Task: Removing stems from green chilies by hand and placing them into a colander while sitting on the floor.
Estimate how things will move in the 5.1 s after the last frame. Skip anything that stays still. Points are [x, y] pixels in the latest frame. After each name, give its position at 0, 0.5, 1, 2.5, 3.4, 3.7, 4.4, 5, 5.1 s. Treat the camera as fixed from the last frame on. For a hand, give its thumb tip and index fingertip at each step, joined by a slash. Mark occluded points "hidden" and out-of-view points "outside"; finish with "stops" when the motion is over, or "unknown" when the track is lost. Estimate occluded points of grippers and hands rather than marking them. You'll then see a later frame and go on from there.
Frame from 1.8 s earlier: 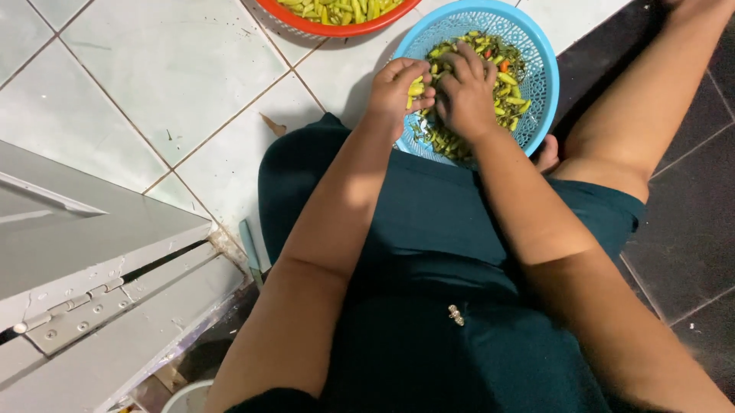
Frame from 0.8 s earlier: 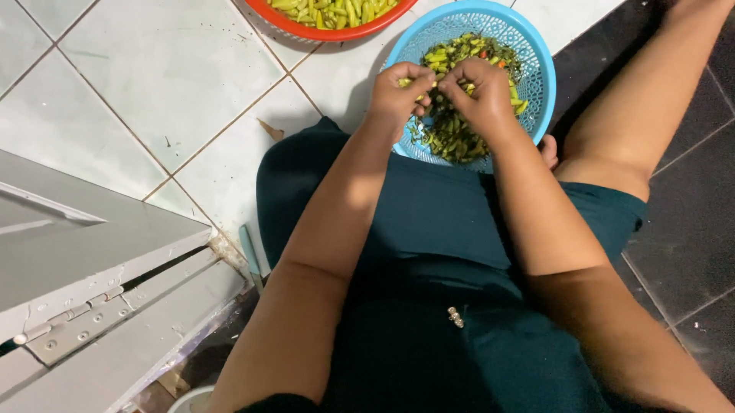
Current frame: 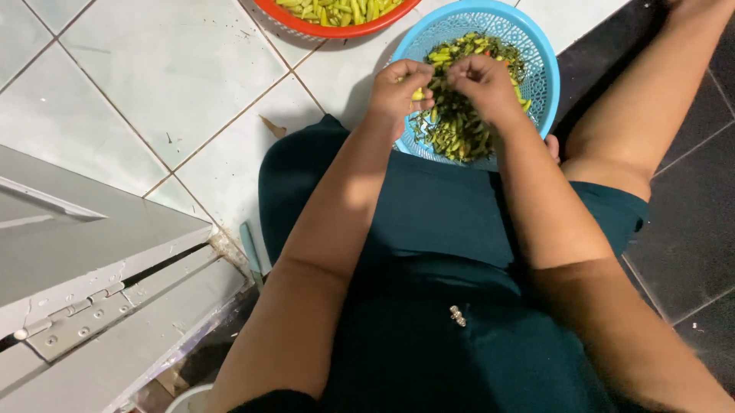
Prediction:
handful of green chilies: [415, 93] [419, 93] [418, 90] [421, 89] [409, 96] [412, 94] [414, 81] [401, 82] [402, 89]
left hand: [428, 77]/[429, 73] [438, 92]/[435, 93] [431, 92]/[429, 94] [443, 94]/[439, 91] [422, 71]/[426, 68] [430, 74]/[431, 72] [435, 84]/[433, 77] [422, 69]/[422, 59] [416, 64]/[418, 55]
right hand: [450, 83]/[448, 78] [445, 80]/[454, 81] [442, 82]/[446, 85] [457, 78]/[460, 80] [447, 88]/[447, 87] [461, 77]/[460, 83] [460, 81]/[465, 80] outside unknown

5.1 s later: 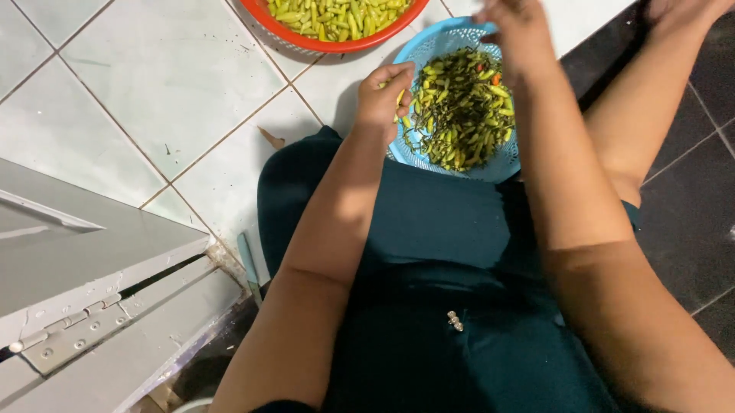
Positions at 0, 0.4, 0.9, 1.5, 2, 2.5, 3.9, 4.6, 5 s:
blue plastic colander: [464, 99] [464, 99] [464, 99] [468, 101] [568, 66] hidden [594, 27] [681, 98] [733, 145]
handful of green chilies: [397, 99] [391, 97] [388, 94] outside hidden hidden hidden hidden hidden
left hand: [411, 74]/[413, 66] [385, 65]/[400, 65] [370, 62]/[397, 64] outside [250, 188]/[246, 179] [239, 199]/[221, 173] [277, 227]/[274, 191] [254, 193]/[265, 176] [253, 189]/[271, 170]

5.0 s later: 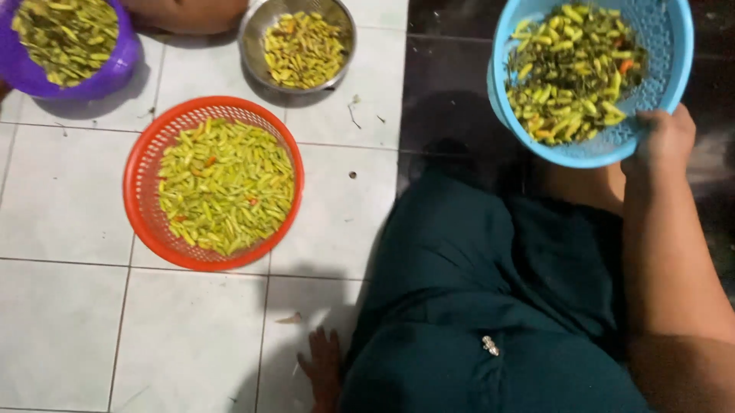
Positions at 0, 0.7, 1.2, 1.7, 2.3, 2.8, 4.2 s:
blue plastic colander: [590, 67] [596, 115] [574, 133] [544, 143] [464, 203] [516, 195] [517, 199]
left hand: [335, 353]/[335, 328] [340, 332]/[336, 307] [390, 225]/[385, 210] [425, 117]/[421, 125] [337, 202]/[341, 197] [440, 201]/[427, 179] [502, 271]/[483, 260]
right hand: [650, 120]/[650, 103] [684, 142]/[680, 119] [655, 161]/[653, 137] [623, 164]/[617, 142] [529, 198]/[523, 184] [584, 187]/[592, 159] [527, 235]/[536, 227]

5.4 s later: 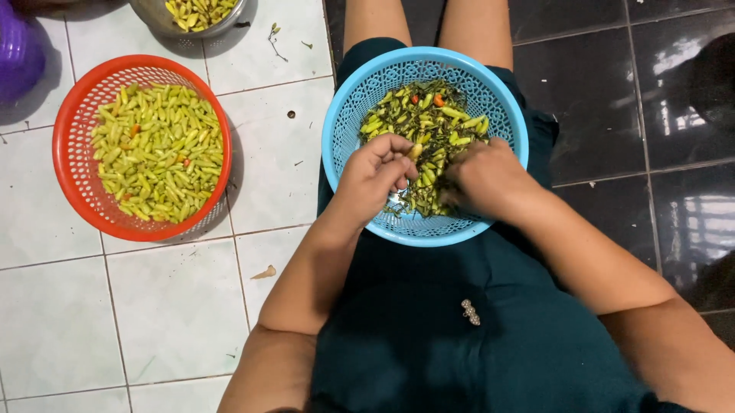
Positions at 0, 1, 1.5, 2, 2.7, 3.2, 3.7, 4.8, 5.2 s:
few yellowish chilies: [413, 154] [396, 162] [398, 160] [389, 158] [383, 163] [342, 130] hidden hidden hidden
small bunch of green chilies: hidden hidden hidden hidden hidden [436, 167] [428, 155] [411, 126] [427, 150]
left hand: [407, 160]/[417, 150] [427, 166]/[422, 160] [422, 166]/[423, 156] [404, 155]/[403, 149] [384, 146]/[392, 140] [306, 99]/[337, 99] [414, 127]/[413, 105] [403, 128]/[422, 120] [440, 158]/[439, 153]
right hand: [452, 191]/[458, 178] [439, 174]/[441, 161] [439, 160]/[442, 158] [455, 142]/[458, 135] [453, 144]/[459, 141] [453, 151]/[456, 153] [448, 140]/[449, 136] [458, 165]/[461, 157] [452, 138]/[460, 138]

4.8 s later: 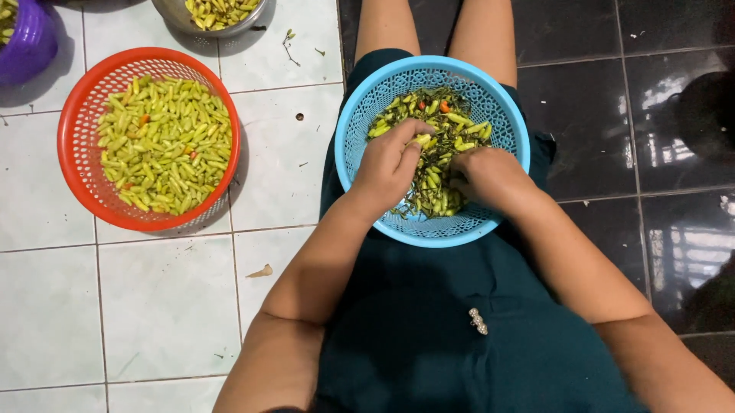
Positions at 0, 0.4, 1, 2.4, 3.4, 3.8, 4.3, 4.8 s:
small bunch of green chilies: [421, 140] [434, 165] [414, 147] [418, 157] [375, 129] [370, 128] [378, 131] [382, 127]
left hand: [414, 142]/[432, 136] [447, 174]/[445, 168] [432, 150]/[431, 161] [438, 158]/[438, 163] [377, 118]/[387, 124] [379, 108]/[391, 102] [394, 111]/[396, 111] [403, 129]/[400, 122]
right hand: [460, 182]/[463, 174] [459, 155]/[466, 156] [485, 114]/[489, 121] [442, 143]/[446, 138] [460, 149]/[454, 144] [406, 141]/[403, 136] [422, 123]/[425, 115] [423, 122]/[422, 114]

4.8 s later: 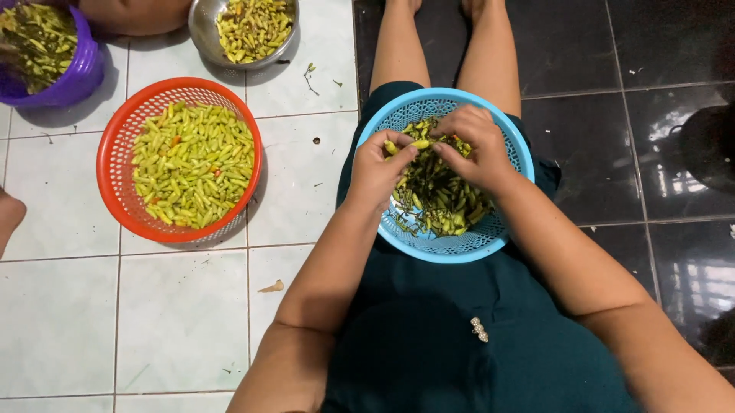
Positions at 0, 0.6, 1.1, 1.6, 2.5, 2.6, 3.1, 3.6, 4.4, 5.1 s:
small bunch of green chilies: [394, 147] [386, 157] [374, 159] [392, 155] [397, 159] [394, 162] [393, 158] [391, 156] [387, 147] [382, 150]
left hand: [414, 149]/[411, 143] [408, 149]/[408, 147] [370, 141]/[376, 128] [405, 141]/[404, 138] [427, 157]/[422, 147] [426, 156]/[421, 148] [396, 139]/[397, 139] [395, 135]/[399, 127] [411, 138]/[410, 139] [378, 131]/[385, 122]
right hand: [432, 142]/[431, 134] [437, 133]/[448, 142] [384, 172]/[398, 166] [435, 138]/[435, 131] [426, 150]/[432, 146] [426, 149]/[432, 148] [428, 165]/[429, 164] [418, 164]/[421, 151] [432, 162]/[436, 139] [418, 184]/[420, 184]

